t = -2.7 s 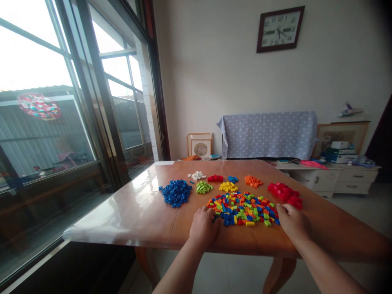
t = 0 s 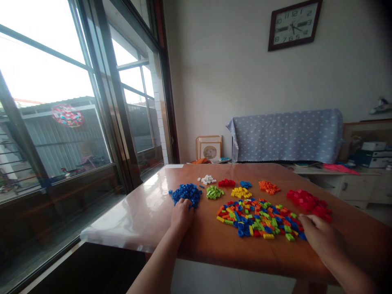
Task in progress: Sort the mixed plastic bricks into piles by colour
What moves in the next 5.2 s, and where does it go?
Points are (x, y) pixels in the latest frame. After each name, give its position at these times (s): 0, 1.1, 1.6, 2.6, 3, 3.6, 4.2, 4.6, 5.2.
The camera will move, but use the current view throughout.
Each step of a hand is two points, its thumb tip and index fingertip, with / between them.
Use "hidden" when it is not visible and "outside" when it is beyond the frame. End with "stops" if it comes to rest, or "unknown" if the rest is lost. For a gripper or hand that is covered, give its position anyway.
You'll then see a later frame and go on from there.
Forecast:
yellow brick: (251, 230) (251, 230) (251, 230) (251, 231) (252, 233) (249, 199) (241, 189) hidden hidden
left hand: (190, 208)/(191, 206) (220, 216)/(221, 220) (222, 216)/(221, 221) (224, 219)/(224, 222) stops
right hand: (300, 216)/(301, 223) (312, 217)/(306, 217) (295, 226)/(298, 221) (258, 239)/(253, 238) (256, 237)/(259, 243) (250, 199)/(251, 202) (241, 189)/(242, 190) (263, 207)/(261, 208) (274, 237)/(272, 236)

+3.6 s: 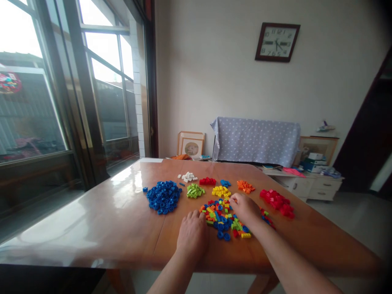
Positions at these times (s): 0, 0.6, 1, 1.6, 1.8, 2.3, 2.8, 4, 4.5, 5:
yellow brick: (230, 199) (222, 189) hidden hidden hidden hidden hidden hidden hidden hidden
yellow brick: (246, 235) (246, 235) (246, 235) (246, 235) (245, 234) (245, 228) (222, 189) hidden hidden hidden
blue round brick: (220, 235) (220, 235) (220, 235) (220, 235) (220, 235) (220, 235) (220, 235) (220, 235) (220, 235) (217, 225)
left hand: (205, 223)/(205, 223) (204, 224)/(206, 224) (205, 222)/(205, 222) (206, 223)/(205, 222) (206, 223)/(205, 222) (206, 222)/(205, 223) (205, 223)/(205, 223) (205, 222)/(205, 222) (208, 224)/(210, 225) (223, 228)/(221, 225)
right hand: (233, 200)/(233, 203) (223, 189)/(224, 190) (244, 208)/(241, 209) (253, 238)/(251, 237) (252, 237)/(249, 236) (248, 228)/(251, 233) (224, 193)/(224, 195) (274, 214)/(271, 213) (270, 214)/(267, 216) (269, 215)/(267, 217)

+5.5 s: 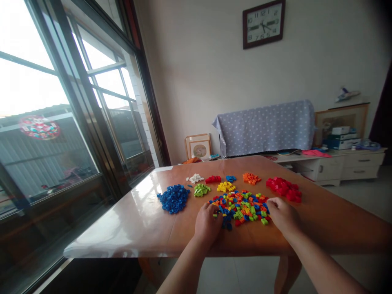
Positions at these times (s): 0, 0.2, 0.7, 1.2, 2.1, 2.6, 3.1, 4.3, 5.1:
blue round brick: (216, 213) (197, 205) (172, 200) hidden hidden hidden hidden hidden hidden
blue round brick: (229, 227) (229, 227) (229, 227) (229, 227) (227, 225) (226, 225) (199, 209) hidden hidden
left hand: (219, 215)/(219, 213) (198, 207)/(199, 203) (171, 202)/(172, 195) (213, 218)/(216, 218) (228, 229)/(232, 225) (227, 229)/(230, 224) (201, 211)/(202, 209) unknown

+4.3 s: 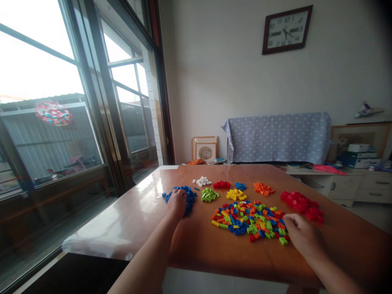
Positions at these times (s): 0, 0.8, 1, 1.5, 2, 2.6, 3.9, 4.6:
lime green brick: hidden hidden hidden (263, 231) (266, 237) (272, 238) hidden hidden
right hand: (286, 219)/(285, 221) (289, 219)/(286, 219) (280, 223)/(277, 222) (265, 231)/(260, 229) (264, 236)/(262, 236) (267, 232)/(269, 235) (265, 194)/(264, 193) (257, 196)/(259, 198)

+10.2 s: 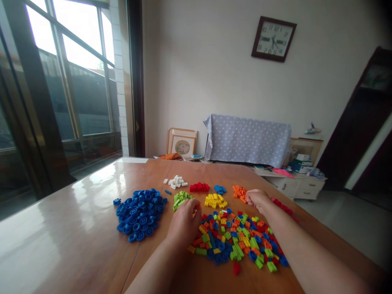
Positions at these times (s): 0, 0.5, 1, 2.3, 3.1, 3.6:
small white brick: hidden hidden hidden (225, 209) (217, 203) hidden
left hand: (199, 210)/(201, 209) (201, 214)/(204, 210) (202, 214)/(202, 203) (197, 209)/(200, 208) (195, 209)/(198, 209) (177, 199)/(176, 197)

